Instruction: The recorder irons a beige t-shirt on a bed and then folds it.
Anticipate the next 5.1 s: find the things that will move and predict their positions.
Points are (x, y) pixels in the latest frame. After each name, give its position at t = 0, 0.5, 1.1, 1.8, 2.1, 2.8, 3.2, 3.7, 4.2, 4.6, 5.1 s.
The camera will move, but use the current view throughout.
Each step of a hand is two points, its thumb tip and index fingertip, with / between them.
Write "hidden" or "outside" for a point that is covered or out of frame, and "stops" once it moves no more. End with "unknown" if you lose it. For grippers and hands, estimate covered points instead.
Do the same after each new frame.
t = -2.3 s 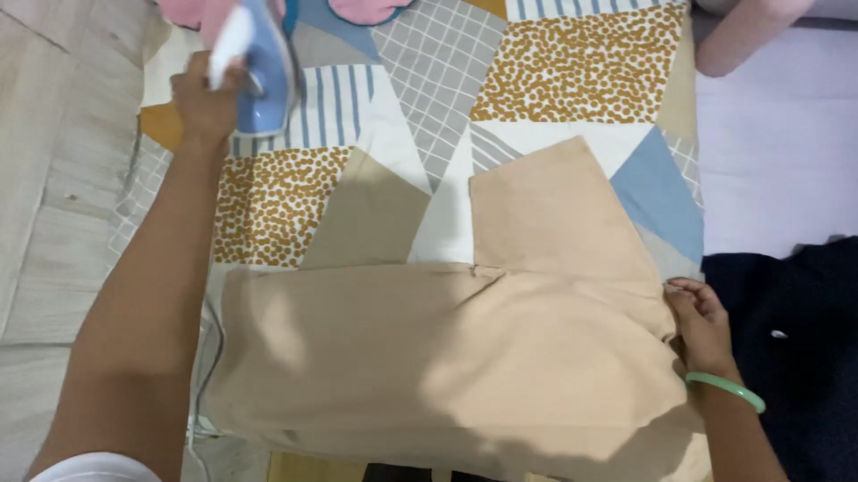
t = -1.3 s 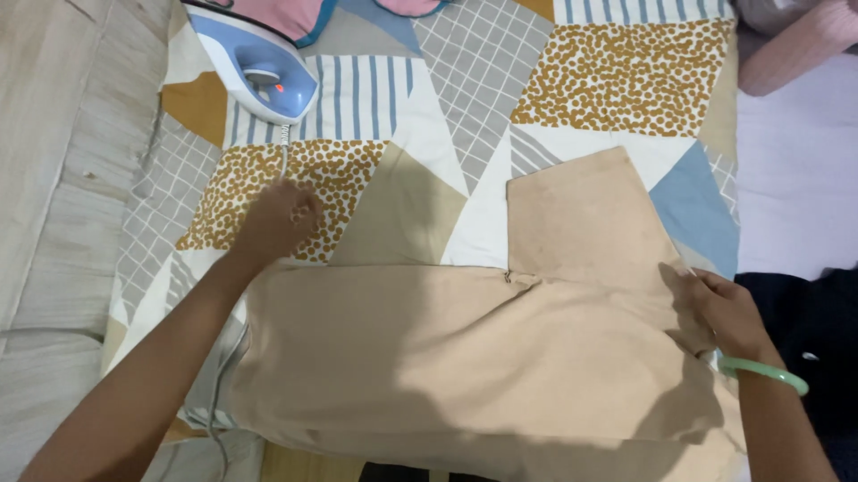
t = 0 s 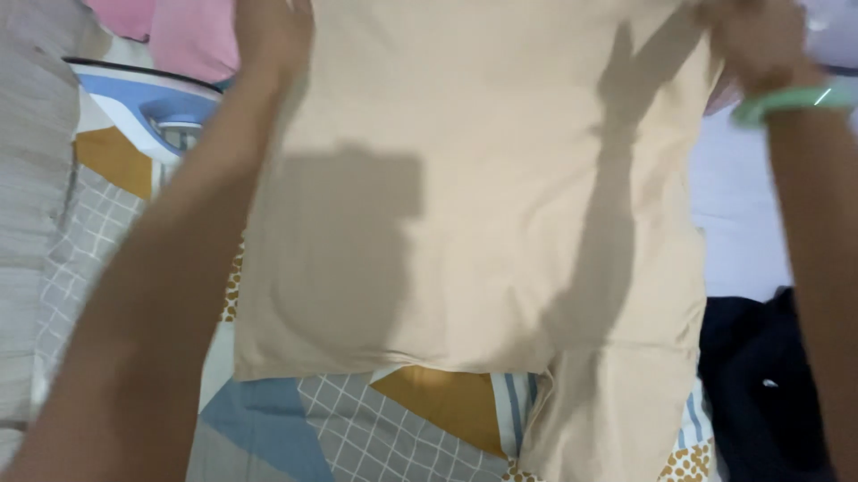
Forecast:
beige t-shirt: (469, 174) (465, 208) (466, 242) (674, 286) hidden (479, 123) (467, 159) (475, 157) (485, 176) (476, 152) (494, 50)
left hand: (301, 19)/outside (271, 311)/(236, 294) (211, 331)/(196, 309) unknown
right hand: (684, 45)/(722, 6) (647, 364)/(679, 350) (755, 455)/(720, 434) unknown

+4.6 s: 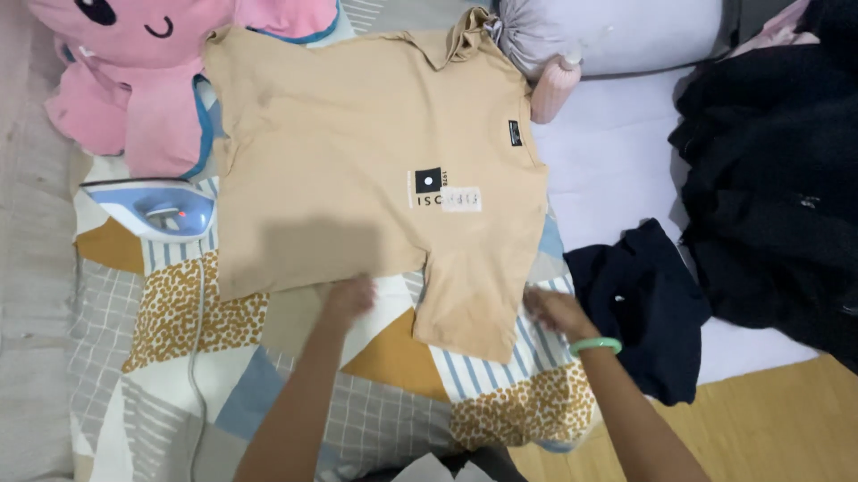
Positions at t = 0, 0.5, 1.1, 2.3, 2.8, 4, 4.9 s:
beige t-shirt: (382, 161) (376, 95) (377, 112) (351, 121) (360, 111) stops
blue and white iron: (154, 210) (154, 210) (166, 186) (413, 201) (426, 215) (428, 199) (444, 211)
left hand: (355, 275)/(366, 278) (306, 156)/(311, 157) (164, 195)/(149, 196) (433, 218)/(427, 201) (443, 236)/(439, 220) (450, 209)/(436, 197) (476, 228)/(467, 214)
right hand: (533, 288)/(527, 302) (526, 136)/(532, 135) (431, 237)/(437, 209) (483, 195)/(480, 180) (491, 187)/(493, 174) (511, 231)/(516, 222) (490, 168)/(502, 159)

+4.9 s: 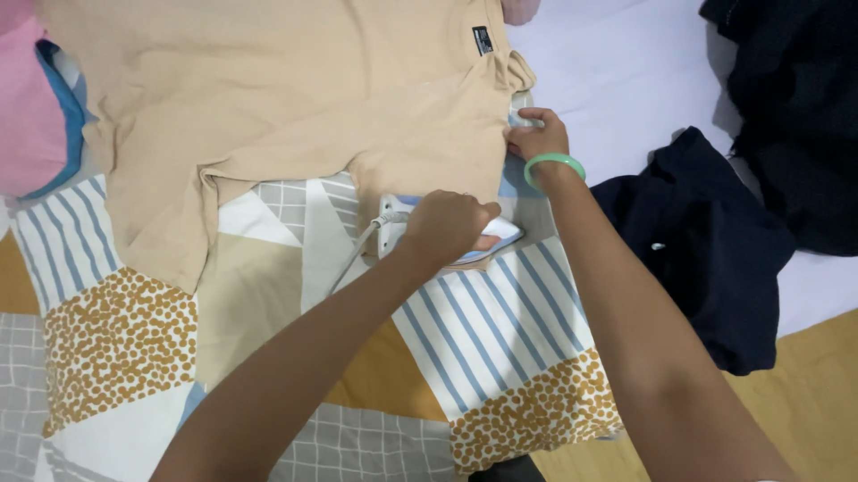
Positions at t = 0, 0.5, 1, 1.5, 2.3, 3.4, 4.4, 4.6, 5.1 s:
beige t-shirt: (295, 94) (298, 92) (304, 92) (298, 100) (296, 95) (314, 92) (307, 87) (309, 90) (301, 97)
blue and white iron: (449, 232) (448, 244) (423, 246) (428, 234) (405, 209) (453, 189) (446, 153) (447, 167) (425, 264)
left hand: (498, 242)/(481, 222) (494, 272)/(480, 244) (455, 261)/(441, 239) (458, 249)/(450, 223) (439, 206)/(420, 182) (489, 187)/(471, 165) (489, 159)/(473, 135) (485, 155)/(465, 137) (458, 287)/(442, 262)
right hand: (505, 131)/(520, 113) (513, 128)/(526, 116) (513, 126)/(523, 116) (502, 198)/(513, 171) (477, 264)/(506, 251) (477, 286)/(474, 304) (478, 288)/(468, 300) (479, 287)/(471, 304) (511, 281)/(503, 301)

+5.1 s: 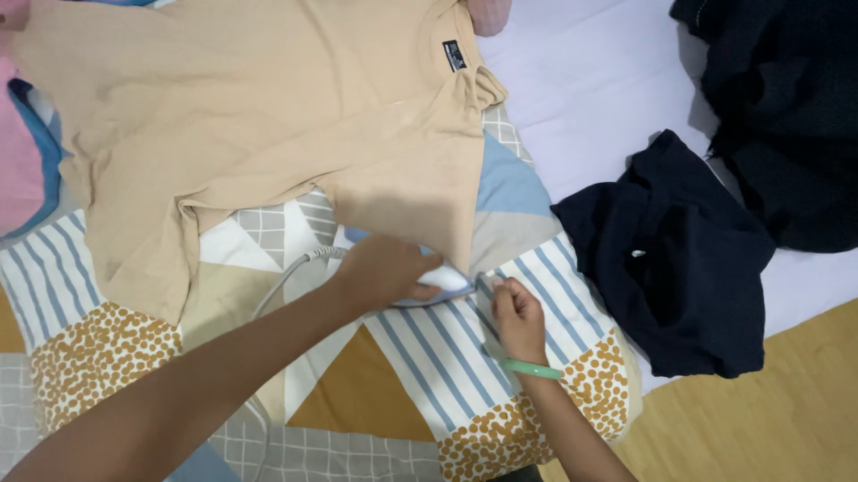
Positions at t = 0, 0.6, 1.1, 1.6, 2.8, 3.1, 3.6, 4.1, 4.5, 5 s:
beige t-shirt: (275, 114) (262, 111) (264, 120) (258, 119) (270, 126) (266, 147) (302, 258) (304, 251) (311, 256) (328, 239)
blue and white iron: (405, 272) (344, 190) (353, 240) (294, 336) outside stops
left hand: (439, 294)/(424, 269) (379, 174)/(348, 165) (389, 233)/(369, 217) (319, 317)/(301, 290) (165, 299)/(148, 316) (88, 339)/(91, 345) outside (150, 426)/(97, 436) (122, 388)/(68, 384) (97, 259)/(73, 274)
right hand: (495, 285)/(488, 305) (451, 289)/(473, 289) (456, 295)/(473, 295) (467, 297)/(481, 291) (488, 278)/(483, 277) (578, 277)/(570, 280) (678, 394)/(677, 388) (546, 238)/(570, 233) (551, 258)/(577, 234) (470, 84)/(484, 59)

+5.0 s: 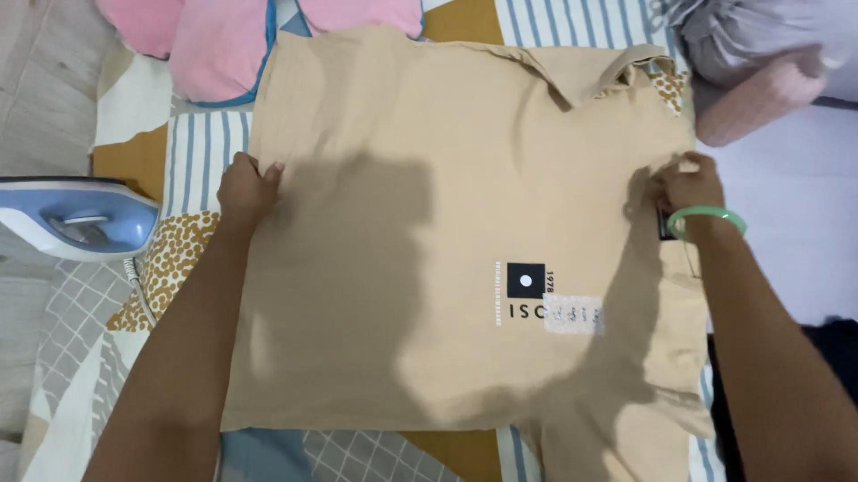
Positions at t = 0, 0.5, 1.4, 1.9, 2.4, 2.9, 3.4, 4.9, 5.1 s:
beige t-shirt: (463, 241) (475, 253) (463, 247) (463, 247) (463, 247) (470, 218) (493, 226) (490, 267) (495, 271)
blue and white iron: (78, 217) (78, 217) (78, 217) (63, 227) (470, 335) (683, 285) (725, 276) (495, 378) (484, 432)
left hand: (280, 167)/(255, 169) (276, 127)/(252, 130) (232, 236)/(205, 213) (93, 244)/(64, 236) (497, 322)/(485, 287) (709, 289)/(697, 264) (742, 274)/(724, 246) (510, 354)/(486, 332) (495, 405)/(484, 370)
right hand: (662, 170)/(681, 154) (673, 142)/(688, 142) (594, 266)/(619, 225) (465, 385)/(484, 337) (688, 373)/(720, 356) (701, 379)/(713, 375) (710, 385)/(726, 393) (706, 398)/(727, 401) (630, 416)/(659, 406)

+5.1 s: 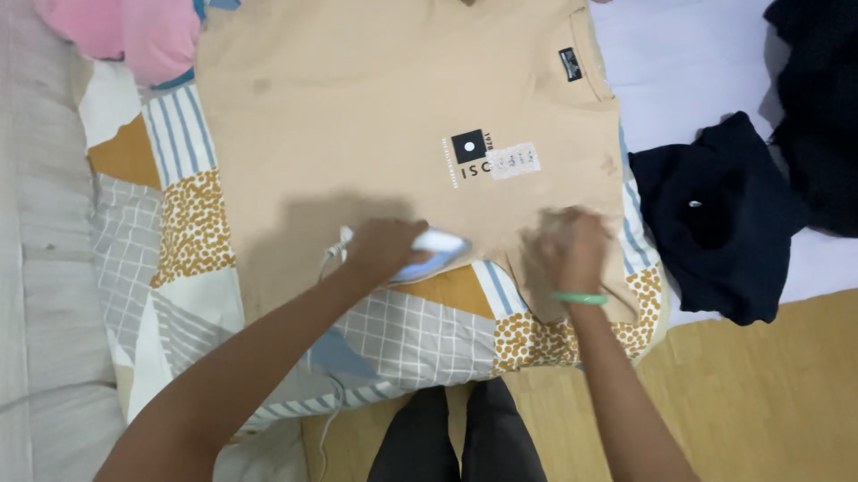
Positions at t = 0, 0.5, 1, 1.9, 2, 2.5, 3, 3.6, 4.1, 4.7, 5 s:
beige t-shirt: (402, 141) (404, 154) (413, 158) (423, 145) stops
blue and white iron: (406, 254) (322, 279) (299, 293) (357, 279) (378, 272) (245, 287) (393, 228) (336, 250) (325, 213) (270, 194) (289, 239)
left hand: (430, 252)/(417, 230) (350, 271)/(336, 252) (326, 275)/(310, 258) (385, 256)/(371, 239) (400, 257)/(386, 240) (240, 255)/(219, 268) (427, 222)/(403, 210) (364, 259)/(349, 236) (350, 204)/(331, 188) (300, 181)/(275, 176) (317, 227)/(297, 217)
right hand: (544, 234)/(563, 218) (503, 271)/(497, 264) (501, 285)/(502, 264) (508, 259)/(515, 225) (512, 260)/(530, 220) (512, 256)/(538, 209) (490, 269)/(514, 212) (484, 279)/(498, 233) (479, 285)/(489, 248) stops

